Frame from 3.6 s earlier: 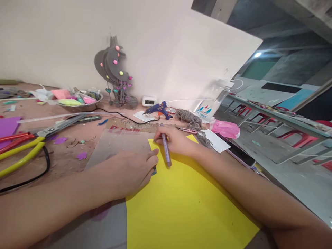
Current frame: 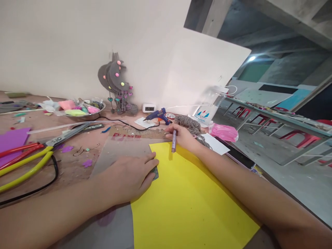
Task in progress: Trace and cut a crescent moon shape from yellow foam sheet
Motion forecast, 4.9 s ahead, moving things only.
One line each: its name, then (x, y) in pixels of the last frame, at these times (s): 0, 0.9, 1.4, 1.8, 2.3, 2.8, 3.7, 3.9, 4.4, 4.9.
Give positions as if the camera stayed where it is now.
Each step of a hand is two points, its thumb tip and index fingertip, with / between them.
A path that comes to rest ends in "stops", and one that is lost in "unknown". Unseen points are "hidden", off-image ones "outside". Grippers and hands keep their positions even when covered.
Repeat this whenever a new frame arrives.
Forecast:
purple pen: (174, 140) (159, 153) (162, 155) (160, 154) (159, 153) (164, 154) (156, 156) (160, 148) (181, 139) (181, 138)
right hand: (166, 137)/(165, 133) (155, 148)/(149, 146) (155, 149)/(149, 147) (155, 148)/(150, 147) (157, 146)/(151, 144) (156, 148)/(151, 148) (155, 146)/(148, 147) (153, 140)/(152, 140) (170, 135)/(174, 134) (171, 134)/(174, 133)

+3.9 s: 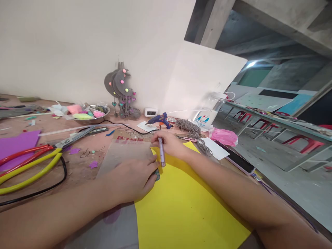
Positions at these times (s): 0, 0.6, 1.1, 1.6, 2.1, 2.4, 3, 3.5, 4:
purple pen: (161, 151) (181, 142) (181, 142) (186, 136) (184, 140) (176, 148) (182, 140) (178, 132) (169, 138)
yellow foam sheet: (187, 204) (187, 204) (191, 202) (193, 203) (189, 204) (190, 204) (192, 210) (188, 204) (187, 207)
left hand: (154, 175)/(159, 169) (155, 164)/(159, 158) (187, 173)/(183, 156) (218, 189)/(212, 200) (162, 172)/(165, 161) (157, 181)/(162, 169) (157, 191)/(164, 176) (156, 187)/(160, 173) (155, 186)/(158, 175)
right hand: (155, 144)/(154, 144) (171, 139)/(175, 138) (172, 138)/(175, 137) (177, 134)/(181, 133) (176, 134)/(179, 134) (171, 142)/(173, 139) (169, 129)/(157, 140) (160, 132)/(159, 141) (152, 142)/(159, 143)

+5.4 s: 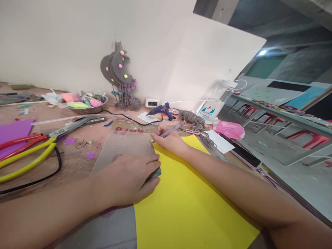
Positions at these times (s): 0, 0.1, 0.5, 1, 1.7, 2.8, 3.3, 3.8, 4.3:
purple pen: (170, 131) (170, 131) (171, 130) (171, 131) (174, 129) (170, 150) (171, 150) (164, 153) (167, 139)
right hand: (152, 135)/(160, 136) (152, 135)/(160, 136) (156, 134)/(162, 136) (153, 135)/(160, 136) (158, 134)/(165, 134) (159, 142)/(154, 141) (158, 141)/(154, 140) (155, 140)/(150, 141) (161, 133)/(161, 130)

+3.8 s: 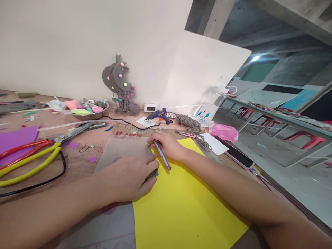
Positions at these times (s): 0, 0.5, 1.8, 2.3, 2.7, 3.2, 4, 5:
purple pen: (162, 155) (165, 142) (168, 134) (168, 135) (167, 135) (168, 135) (168, 136) (175, 135)
right hand: (154, 143)/(149, 144) (159, 136)/(159, 133) (153, 137)/(160, 139) (150, 139)/(158, 140) (149, 139)/(157, 140) (151, 139)/(157, 140) (151, 138)/(158, 140) (161, 128)/(160, 130)

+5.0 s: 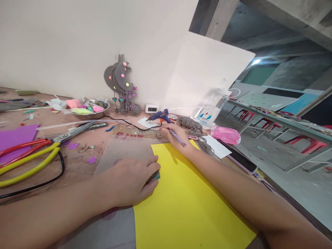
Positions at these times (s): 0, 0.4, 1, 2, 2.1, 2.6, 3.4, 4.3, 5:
purple pen: (177, 137) (170, 141) (169, 155) (167, 157) (169, 157) (187, 130) (180, 133) (169, 137) (168, 138)
right hand: (162, 129)/(161, 132) (160, 135)/(160, 134) (157, 144)/(150, 145) (159, 145)/(152, 146) (160, 145)/(153, 147) (168, 122)/(161, 130) (159, 133)/(160, 135) (151, 140)/(159, 140) (150, 140)/(158, 141)

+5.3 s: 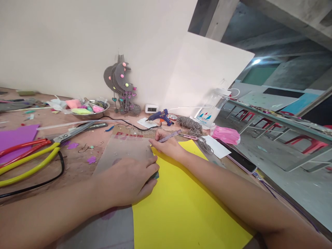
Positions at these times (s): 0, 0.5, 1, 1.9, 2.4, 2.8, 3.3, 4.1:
purple pen: (168, 138) (168, 138) (168, 137) (168, 136) (177, 136) (170, 138) (164, 134) (164, 155)
right hand: (150, 140)/(158, 141) (150, 140)/(157, 141) (150, 140)/(158, 141) (151, 139)/(158, 140) (157, 131)/(158, 134) (163, 131)/(158, 126) (161, 129)/(156, 127) (156, 146)/(154, 146)

